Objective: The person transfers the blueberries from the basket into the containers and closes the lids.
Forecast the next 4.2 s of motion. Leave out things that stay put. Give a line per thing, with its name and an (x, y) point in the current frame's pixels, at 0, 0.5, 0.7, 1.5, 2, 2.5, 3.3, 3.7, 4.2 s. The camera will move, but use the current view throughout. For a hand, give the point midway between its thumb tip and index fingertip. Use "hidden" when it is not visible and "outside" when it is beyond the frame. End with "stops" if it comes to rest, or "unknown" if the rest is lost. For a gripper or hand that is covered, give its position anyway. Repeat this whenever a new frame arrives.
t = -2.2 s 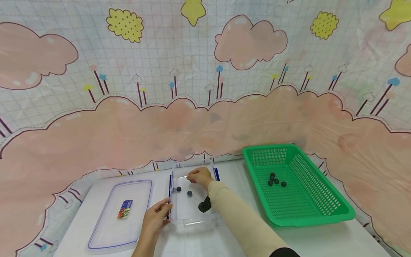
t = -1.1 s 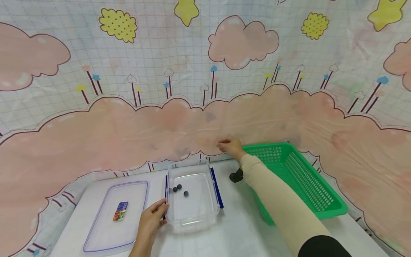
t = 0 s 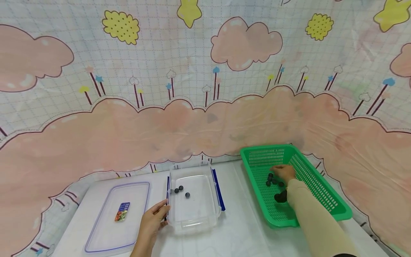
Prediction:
blueberry: (271, 175) (271, 175) (271, 176) (271, 176) (274, 171) (270, 168) (261, 167) (254, 167) (247, 167)
right hand: (267, 168) (266, 173) (266, 174) (267, 173) (269, 168) (265, 164) (256, 164) (250, 164) (243, 165)

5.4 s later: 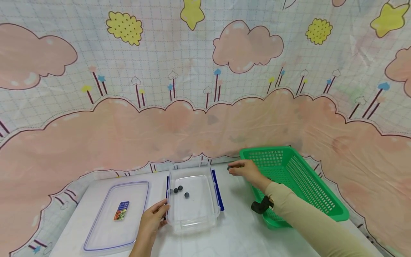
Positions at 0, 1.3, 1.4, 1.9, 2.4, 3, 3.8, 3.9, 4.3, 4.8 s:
blueberry: (229, 169) (204, 176) (201, 176) (195, 176) (192, 174) (187, 181) (179, 184) stops
right hand: (224, 168) (201, 175) (199, 174) (192, 173) (189, 173) (184, 180) (185, 178) (187, 173) (215, 152) unknown

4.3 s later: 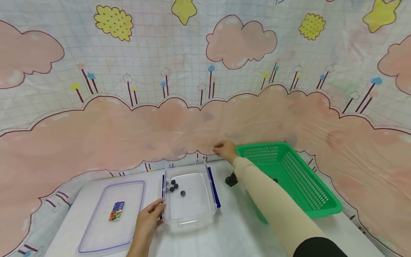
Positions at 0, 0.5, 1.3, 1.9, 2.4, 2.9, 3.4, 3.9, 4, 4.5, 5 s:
blueberry: (275, 181) (275, 181) (275, 181) (275, 181) (275, 181) (276, 180) (272, 175) (265, 172) (263, 171) (257, 170) (250, 171)

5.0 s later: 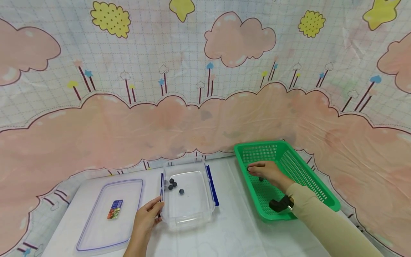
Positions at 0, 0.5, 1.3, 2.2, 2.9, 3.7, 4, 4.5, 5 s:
blueberry: (249, 169) (241, 169) (222, 172) (206, 173) (198, 175) (190, 171) (187, 174) (184, 181) (179, 183)
right hand: (245, 167) (237, 167) (218, 171) (202, 173) (194, 174) (186, 171) (182, 173) (180, 180) (179, 178)

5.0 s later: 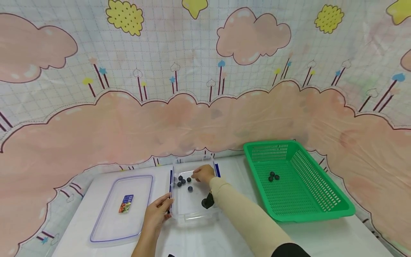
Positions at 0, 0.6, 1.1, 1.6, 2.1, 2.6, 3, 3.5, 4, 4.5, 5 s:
blueberry: (277, 177) (277, 177) (277, 177) (277, 177) (277, 178) (277, 179) (278, 178) (278, 175) (275, 172) (270, 170) (266, 170)
right hand: (188, 175) (230, 142) (270, 160) (274, 172) (273, 175) (271, 177) (273, 176) (271, 174) (270, 170) (265, 168) (261, 168)

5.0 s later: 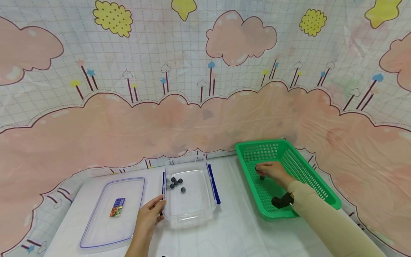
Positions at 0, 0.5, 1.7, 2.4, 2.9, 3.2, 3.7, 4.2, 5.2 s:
blueberry: (257, 168) (251, 169) (227, 172) (212, 172) (202, 171) (196, 172) (191, 173) (186, 173) (186, 181)
right hand: (252, 166) (246, 167) (223, 170) (208, 171) (198, 171) (192, 171) (186, 171) (182, 172) (181, 174)

